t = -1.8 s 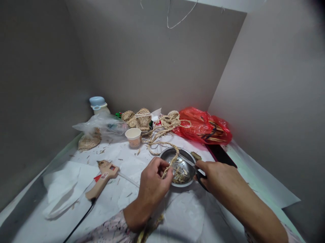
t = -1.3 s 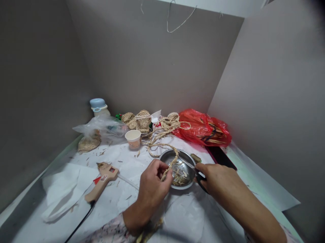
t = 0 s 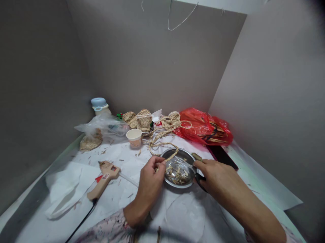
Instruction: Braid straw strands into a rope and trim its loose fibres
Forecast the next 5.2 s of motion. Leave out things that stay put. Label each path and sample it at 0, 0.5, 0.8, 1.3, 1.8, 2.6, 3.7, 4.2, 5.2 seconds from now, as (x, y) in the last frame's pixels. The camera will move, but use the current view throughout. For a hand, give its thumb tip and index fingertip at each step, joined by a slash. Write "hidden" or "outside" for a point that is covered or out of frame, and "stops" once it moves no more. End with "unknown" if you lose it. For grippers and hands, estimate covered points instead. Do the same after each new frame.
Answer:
left hand: (165, 162)/(166, 163) (166, 162)/(167, 165) (167, 162)/(167, 165) (165, 162)/(166, 164) (165, 163)/(166, 165) (166, 164)/(167, 165) (163, 160)/(164, 163) (168, 163)/(170, 164) (169, 165)/(172, 158)
right hand: (205, 178)/(197, 172) (203, 178)/(196, 173) (204, 178)/(196, 174) (205, 179)/(197, 174) (203, 182)/(196, 177) (206, 180)/(197, 178) (201, 178)/(197, 173) (202, 177)/(194, 171) (195, 175)/(186, 165)

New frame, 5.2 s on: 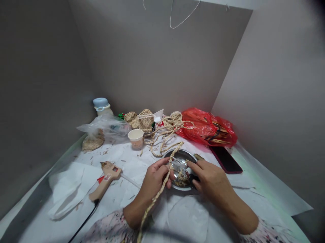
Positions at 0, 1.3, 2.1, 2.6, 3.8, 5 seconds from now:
braided straw rope: (172, 158) (174, 157) (179, 160) (178, 161) (173, 157) (177, 160)
black-handled scissors: (189, 171) (187, 170) (197, 146) (191, 153) (194, 172) (195, 173)
left hand: (171, 167)/(174, 160) (174, 169)/(176, 162) (176, 172)/(178, 164) (177, 169)/(179, 174) (173, 166)/(172, 169) (177, 172)/(176, 173)
right hand: (197, 178)/(188, 167) (195, 178)/(186, 169) (187, 145)/(190, 144) (180, 153)/(184, 149) (207, 180)/(197, 176) (209, 181)/(199, 178)

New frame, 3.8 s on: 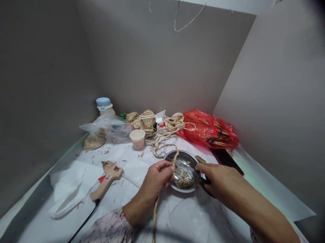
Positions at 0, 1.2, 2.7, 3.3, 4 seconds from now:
left hand: (176, 167)/(175, 170) (179, 173)/(178, 174) (177, 175)/(176, 177) (177, 175)/(176, 177) (174, 177)/(177, 175)
right hand: (209, 182)/(199, 177) (211, 183)/(201, 180) (208, 183)/(200, 181) (212, 183)/(202, 179) (213, 188)/(202, 183)

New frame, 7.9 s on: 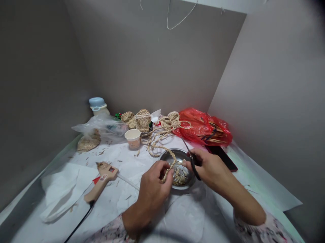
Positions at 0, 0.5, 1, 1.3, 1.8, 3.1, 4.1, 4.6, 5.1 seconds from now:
black-handled scissors: (191, 159) (189, 152) (188, 154) (195, 168) (190, 170) (193, 171) (196, 170) (199, 168) (199, 172)
left hand: (171, 171)/(170, 171) (178, 179)/(178, 175) (171, 168)/(172, 163) (169, 165)/(170, 162) (170, 167)/(171, 163) (171, 168)/(172, 165) (169, 172)/(176, 167) stops
right hand: (188, 163)/(188, 160) (179, 156)/(181, 152) (179, 157)/(182, 152) (203, 175)/(196, 167) (198, 175)/(192, 172) (205, 178)/(195, 174) (204, 179)/(196, 174) (205, 179)/(199, 174) (205, 183)/(200, 182)

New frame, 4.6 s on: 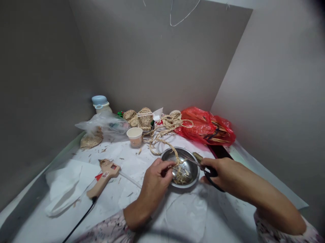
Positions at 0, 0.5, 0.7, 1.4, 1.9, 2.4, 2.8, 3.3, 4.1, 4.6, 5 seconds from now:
braided straw rope: (177, 157) (177, 157) (177, 156) (178, 157) (179, 158) (179, 158) (179, 159) (178, 160) (182, 161) stops
black-handled scissors: (202, 167) (201, 171) (201, 170) (203, 171) (202, 171) (203, 171) (204, 169) (190, 154) (194, 150) stops
left hand: (170, 170)/(177, 165) (170, 171)/(177, 164) (170, 170)/(177, 165) (170, 171)/(177, 165) (172, 172)/(179, 166) (172, 173)/(180, 167) (172, 172)/(179, 167) (175, 174)/(179, 166) (178, 174)/(178, 166) (179, 178)/(180, 166) (180, 177)/(176, 172)
right hand: (207, 178)/(201, 173) (208, 182)/(202, 181) (208, 182)/(202, 181) (208, 182)/(202, 180) (208, 182)/(202, 180) (211, 181)/(204, 180) (212, 180)/(206, 179) (181, 164)/(182, 158) (183, 155)/(187, 148) stops

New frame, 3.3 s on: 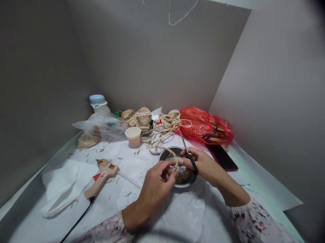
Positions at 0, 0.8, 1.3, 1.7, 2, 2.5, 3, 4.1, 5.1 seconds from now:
braided straw rope: (176, 160) (179, 161) (179, 160) (180, 160) (178, 160) (167, 158) (166, 159) (168, 160) (170, 160)
black-handled scissors: (188, 154) (192, 150) (192, 150) (193, 150) (194, 150) (184, 163) (191, 170) stops
left hand: (173, 173)/(177, 165) (176, 174)/(176, 166) (177, 177)/(178, 166) (177, 177)/(174, 171) (175, 173)/(176, 172) (168, 162)/(169, 165) (168, 162)/(169, 166) (172, 163)/(171, 166) (174, 165)/(172, 168)
right hand: (179, 163)/(180, 157) (181, 155)/(185, 148) (183, 152)/(184, 149) (182, 153)/(186, 148) (182, 152)/(186, 147) (183, 170)/(177, 162) (195, 178)/(188, 172) (198, 176)/(189, 172) (201, 177)/(192, 176)

